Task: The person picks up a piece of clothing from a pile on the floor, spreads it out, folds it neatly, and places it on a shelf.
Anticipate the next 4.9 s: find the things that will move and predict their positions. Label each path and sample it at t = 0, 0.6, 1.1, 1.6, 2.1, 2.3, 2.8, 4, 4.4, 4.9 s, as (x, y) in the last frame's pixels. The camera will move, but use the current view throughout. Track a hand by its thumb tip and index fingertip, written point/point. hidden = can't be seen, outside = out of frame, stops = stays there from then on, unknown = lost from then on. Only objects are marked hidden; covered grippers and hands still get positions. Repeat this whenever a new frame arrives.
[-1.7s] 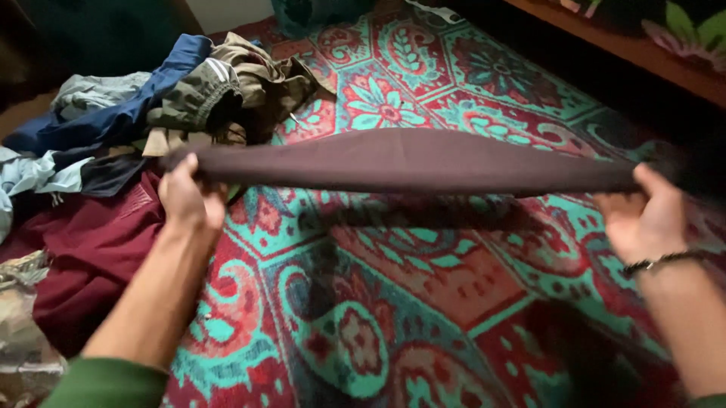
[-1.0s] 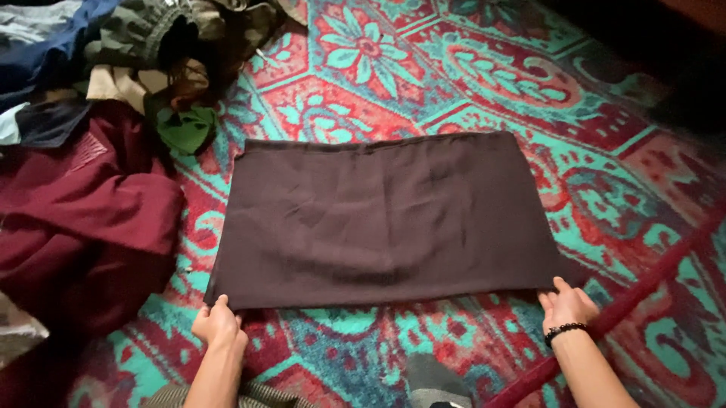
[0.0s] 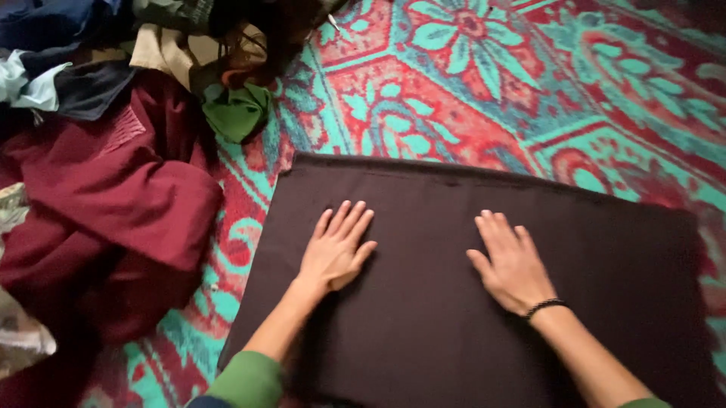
dark brown cloth: (454, 295) (429, 247) (413, 227) (420, 226) (419, 230) (429, 236) (450, 244) (471, 245) (467, 244) (477, 255)
left hand: (371, 244)/(366, 212) (300, 186)/(287, 169) (289, 202)/(293, 192) (287, 188)/(294, 174) (293, 163)/(291, 160) (295, 162)/(284, 151) (399, 180)/(385, 153) (454, 186)/(445, 156) (451, 185)/(437, 155) (452, 189)/(451, 157)
right hand: (475, 253)/(483, 220) (432, 217)/(421, 199) (335, 189)/(333, 164) (335, 191)/(329, 156) (366, 171)/(375, 174) (388, 171)/(401, 173) (492, 184)/(502, 186) (684, 202)/(694, 195) (566, 215)/(579, 186) (474, 216)/(477, 187)

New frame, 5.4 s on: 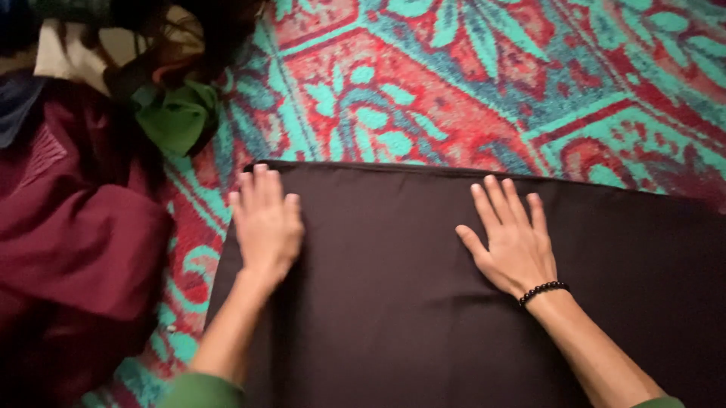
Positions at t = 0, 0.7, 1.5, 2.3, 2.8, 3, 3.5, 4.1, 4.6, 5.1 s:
dark brown cloth: (454, 295) (438, 314) (419, 282) (449, 336) (450, 399) (456, 362) (456, 284) (469, 277) (470, 269) (417, 265)
left hand: (306, 204)/(286, 177) (353, 360)/(343, 322) (241, 344)/(221, 363) (192, 375)/outside outside (154, 371)/(144, 394) (205, 224)/(197, 236) (313, 227)/(304, 200) (278, 217)/(261, 188) (431, 253)/(421, 213)
right hand: (461, 229)/(476, 190) (526, 399)/(559, 362) outside outside outside outside outside (519, 263)/(522, 242) (415, 254)/(430, 210) (518, 250)/(533, 213)

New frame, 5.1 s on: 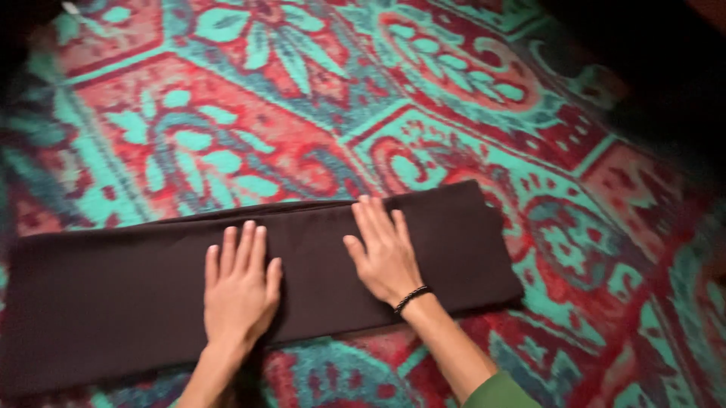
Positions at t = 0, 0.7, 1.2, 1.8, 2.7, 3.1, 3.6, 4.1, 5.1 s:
dark brown cloth: (267, 279) (265, 276) (267, 278) (223, 283) (245, 280) (247, 276) (286, 274) (292, 276) (329, 256)
left hand: (277, 264)/(260, 228) (276, 264)/(258, 227) (275, 261)/(260, 228) (270, 263)/(256, 227) (89, 380)/outside (49, 349)/(35, 367) (219, 324)/(220, 285) (207, 339)/(181, 322) (310, 316)/(308, 303)
right hand: (349, 240)/(354, 206) (494, 281)/(530, 277) (486, 265)/(503, 276) (311, 313)/(302, 301) (278, 318)/(279, 281) (275, 320)/(276, 286) (275, 324)/(273, 294) (268, 332)/(272, 308) (338, 261)/(351, 251)

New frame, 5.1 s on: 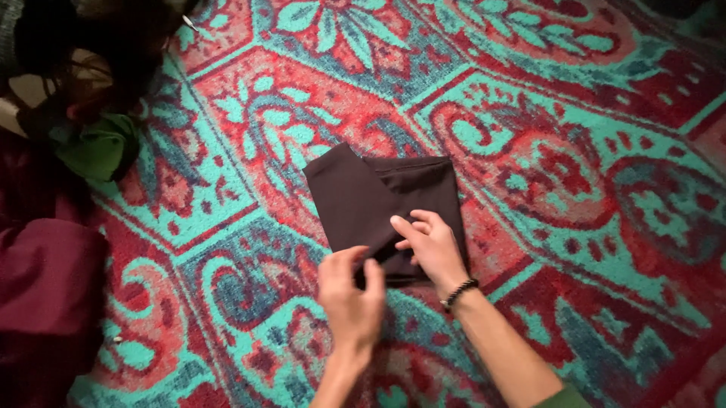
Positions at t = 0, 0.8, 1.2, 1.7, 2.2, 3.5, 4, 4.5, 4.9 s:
dark brown cloth: (388, 215) (380, 216) (362, 224) (355, 219) (398, 220) (404, 219) (402, 213) (390, 203) (376, 217)
left hand: (368, 263)/(367, 252) (304, 161)/(295, 181) (295, 199)/(264, 185) (256, 177)/(263, 181) (433, 159)/(409, 162) (382, 247)/(378, 213) (395, 234)/(399, 226) (421, 175)/(414, 173) (331, 181)/(328, 179)
right hand: (396, 219)/(410, 215) (282, 247)/(289, 240) (260, 270)/(259, 255) (268, 270)/(270, 267) (423, 264)/(436, 256) (445, 247)/(456, 216) (432, 241)/(441, 246) (395, 250)/(402, 235) (340, 296)/(335, 273)

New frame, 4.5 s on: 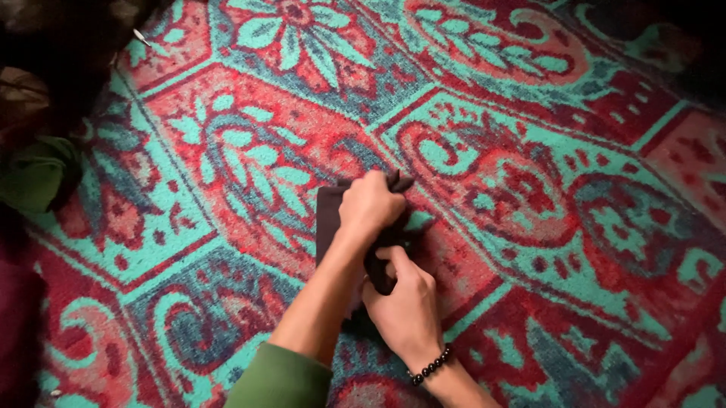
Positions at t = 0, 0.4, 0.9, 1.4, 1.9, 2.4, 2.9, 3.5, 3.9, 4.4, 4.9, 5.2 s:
dark brown cloth: (363, 232) (347, 254) (333, 277) (336, 277) (341, 274) (337, 279) (311, 262) hidden hidden hidden hidden hidden
left hand: (394, 201)/(387, 198) (298, 216)/(295, 212) (345, 272)/(339, 238) (332, 282)/(311, 253) (321, 306)/(282, 295) (322, 309)/(296, 300) (280, 268)/(276, 244) unknown
right hand: (369, 283)/(376, 266) (310, 343)/(304, 319) (351, 281)/(345, 252) (329, 261)/(323, 230) (378, 295)/(410, 258) (369, 289)/(385, 281) (333, 245)/(341, 238) unknown

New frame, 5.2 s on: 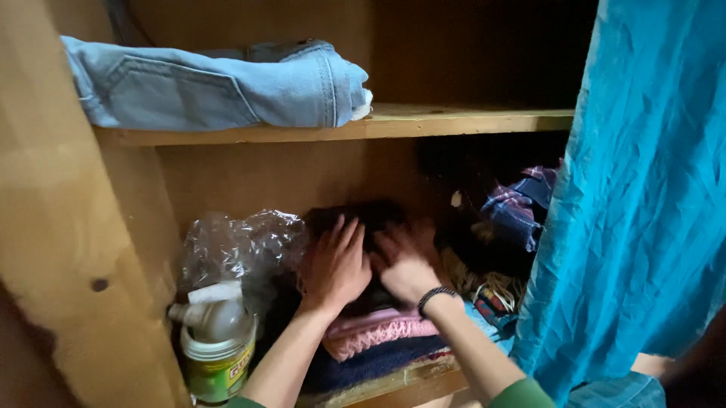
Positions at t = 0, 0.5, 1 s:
dark brown cloth: (363, 255) (364, 258) (401, 277)
left hand: (362, 255)/(362, 229) (355, 275)/(346, 249) (563, 393)/(563, 401)
right hand: (375, 252)/(378, 233) (377, 273)/(386, 257) outside/(634, 394)

